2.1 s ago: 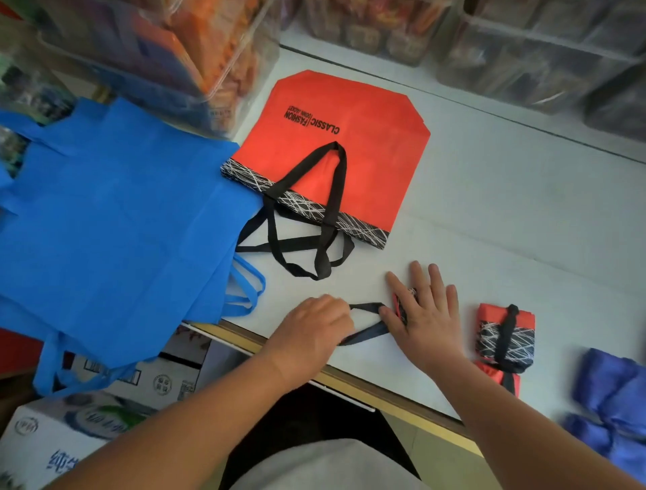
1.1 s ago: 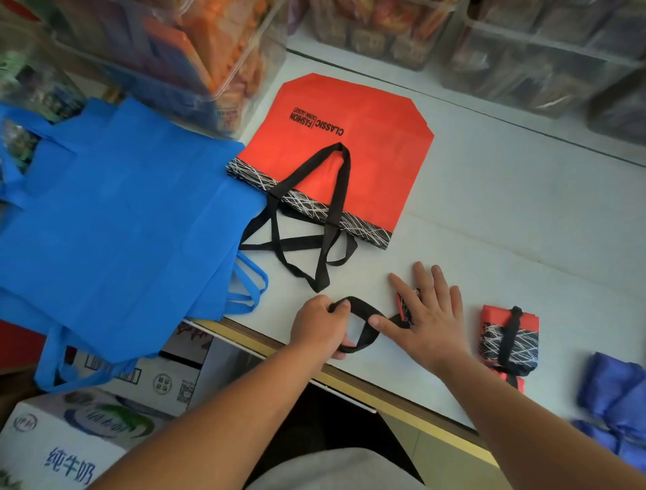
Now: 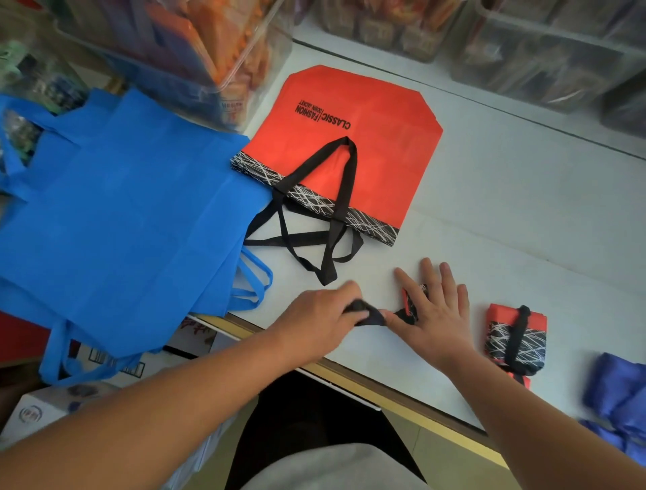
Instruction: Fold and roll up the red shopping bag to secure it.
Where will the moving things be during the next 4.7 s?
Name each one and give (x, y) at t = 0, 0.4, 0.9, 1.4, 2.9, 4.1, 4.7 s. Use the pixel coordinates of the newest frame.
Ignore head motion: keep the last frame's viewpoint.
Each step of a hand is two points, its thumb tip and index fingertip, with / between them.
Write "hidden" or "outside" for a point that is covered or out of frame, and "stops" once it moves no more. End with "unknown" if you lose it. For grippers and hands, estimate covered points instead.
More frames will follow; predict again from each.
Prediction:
red shopping bag with black handles: (413, 304) (414, 303) (412, 303) (424, 308) (564, 378) (524, 412) (536, 389)
left hand: (364, 310)/(351, 310) (357, 295)/(353, 308) (361, 300)/(356, 312) (363, 292)/(358, 308) (588, 315)/(604, 349) (485, 368)/(489, 379) (503, 322)/(510, 336)
right hand: (384, 308)/(400, 267) (373, 314)/(401, 267) (383, 309)/(402, 270) (411, 298)/(417, 264) (514, 383)/(550, 364) (516, 426)/(525, 410) (510, 388)/(514, 367)

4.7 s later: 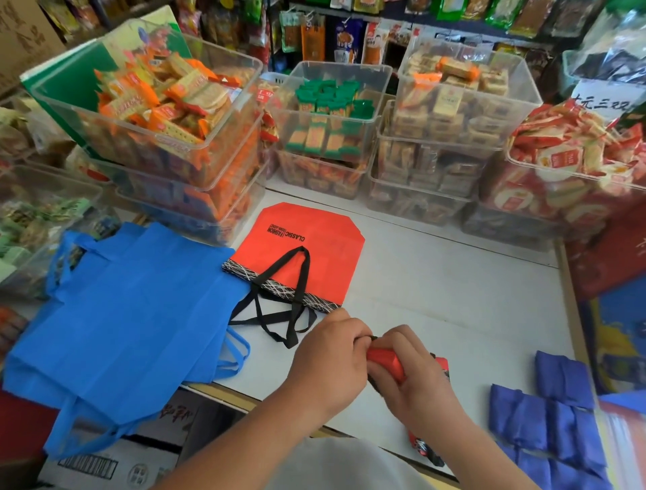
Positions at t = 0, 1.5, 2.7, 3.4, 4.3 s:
red shopping bag with black handles: (384, 366) (384, 426) (397, 445) stops
red shopping bag with black handles: (297, 257) (297, 257) (296, 253) (304, 251) (337, 300)
left hand: (364, 333)/(372, 342) (385, 422)/(378, 409) (314, 291)/(312, 288) (317, 295)/(316, 295) (297, 334)/(311, 329)
right hand: (365, 361)/(368, 352) (421, 407)/(422, 371) (351, 314)/(355, 338) (354, 302)/(371, 282) (300, 331)/(312, 340)

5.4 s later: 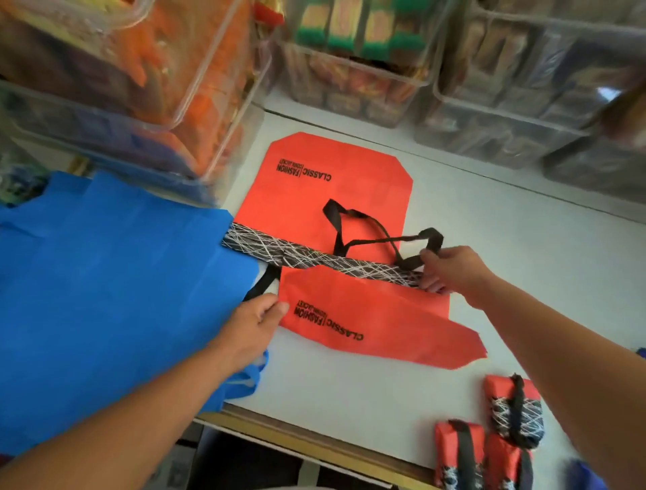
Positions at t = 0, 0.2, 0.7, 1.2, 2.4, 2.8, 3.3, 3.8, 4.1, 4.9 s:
red shopping bag with black handles: (368, 311) (376, 309) (378, 307) (371, 309) (367, 310) (368, 315) (373, 307) (365, 312) (362, 310) (421, 305)
left hand: (286, 305)/(272, 322) (293, 291)/(280, 309) (294, 304)/(295, 290) (332, 346)/(348, 313) (310, 336)/(324, 322) (340, 311)/(344, 264) (331, 300)/(330, 266) (313, 335)/(326, 304) (302, 336)/(335, 303) (430, 294)/(407, 281)
right hand: (425, 254)/(423, 274) (437, 254)/(429, 271) (427, 299)/(422, 294) (415, 243)/(423, 262) (377, 356)/(382, 319) (424, 309)/(424, 305) (425, 287)/(424, 276) (376, 303)/(390, 269) (379, 304)/(398, 275) (434, 291)/(423, 305)

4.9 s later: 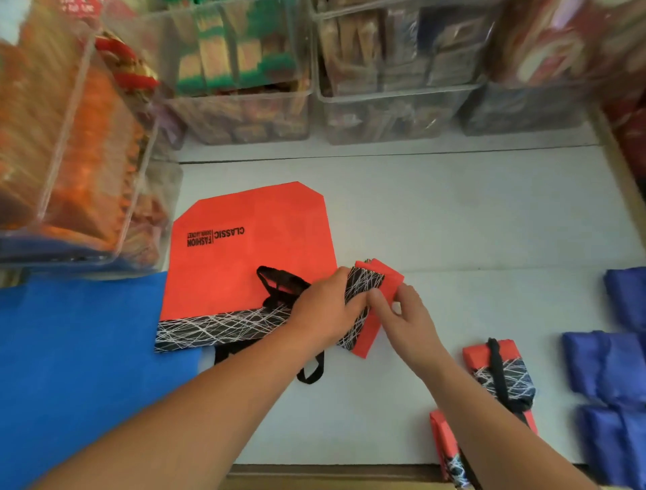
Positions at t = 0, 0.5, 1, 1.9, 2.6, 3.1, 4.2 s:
red shopping bag with black handles: (363, 306) (373, 312) (374, 311) (374, 332) (372, 363) (369, 368) (398, 360)
left hand: (372, 292)/(352, 284) (353, 359)/(365, 324) (366, 319)/(359, 317) (369, 362)/(359, 329) (328, 453)/(335, 438) (287, 385)/(296, 401) (344, 443)/(344, 419)
right hand: (374, 288)/(374, 303) (383, 287)/(387, 271) (384, 287)/(379, 287) (371, 331)/(368, 311) (369, 359)/(365, 340) (367, 361)/(364, 345) (371, 372)/(375, 321)

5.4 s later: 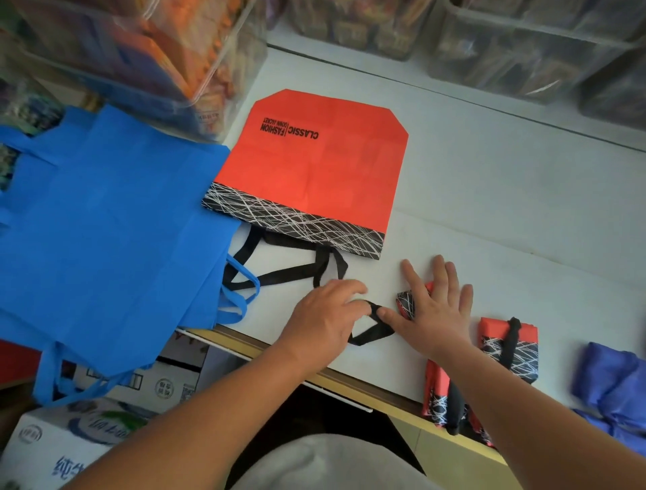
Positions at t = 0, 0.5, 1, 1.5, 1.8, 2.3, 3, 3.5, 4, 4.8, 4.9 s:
red shopping bag with black handles: (415, 302) (413, 304) (412, 303) (413, 301) (414, 301) (417, 304) (410, 293) (466, 386) (494, 400) (485, 408) (489, 402)
left hand: (355, 316)/(364, 311) (342, 334)/(340, 328) (376, 303)/(369, 304) (361, 290)/(356, 301) (361, 293)/(357, 307) (367, 289)/(355, 311) (358, 280)/(349, 300) (418, 314)/(419, 343) (439, 353)/(434, 327) (433, 371)/(425, 357) (432, 362)/(431, 353)
right hand: (380, 306)/(408, 260) (378, 310)/(406, 262) (385, 305)/(404, 263) (376, 304)/(405, 261) (379, 303)/(405, 261) (405, 292)/(407, 262) (404, 285)/(415, 266) (424, 429)/(445, 376) (450, 404)/(470, 384) (462, 422)/(471, 389) (463, 411)/(474, 390)

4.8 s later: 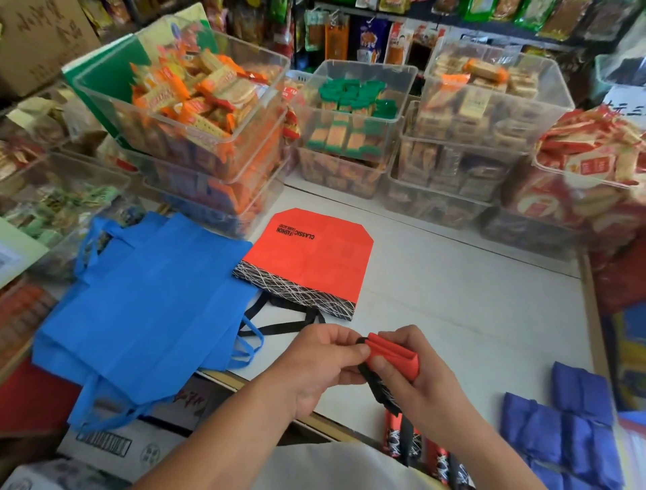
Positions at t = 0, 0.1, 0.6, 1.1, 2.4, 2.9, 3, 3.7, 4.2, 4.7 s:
red shopping bag with black handles: (390, 364) (392, 363) (411, 370) (445, 379) (431, 374) (418, 368) (416, 365) (404, 371) (415, 377) (417, 378)
left hand: (368, 352)/(366, 350) (368, 348)/(370, 349) (392, 344)/(393, 358) (432, 349)/(443, 364) (405, 337)/(419, 324) (409, 350)/(412, 334) (417, 348)/(418, 331) (409, 366)/(398, 339) (415, 426)/(402, 362) (386, 396)/(383, 359)
right hand: (375, 360)/(379, 348) (377, 359)/(381, 347) (395, 362)/(401, 360) (431, 374)/(438, 364) (426, 354)/(429, 351) (426, 356)/(426, 345) (427, 355)/(430, 345) (431, 421)/(451, 386) (438, 425)/(449, 391) (417, 389)/(420, 365)

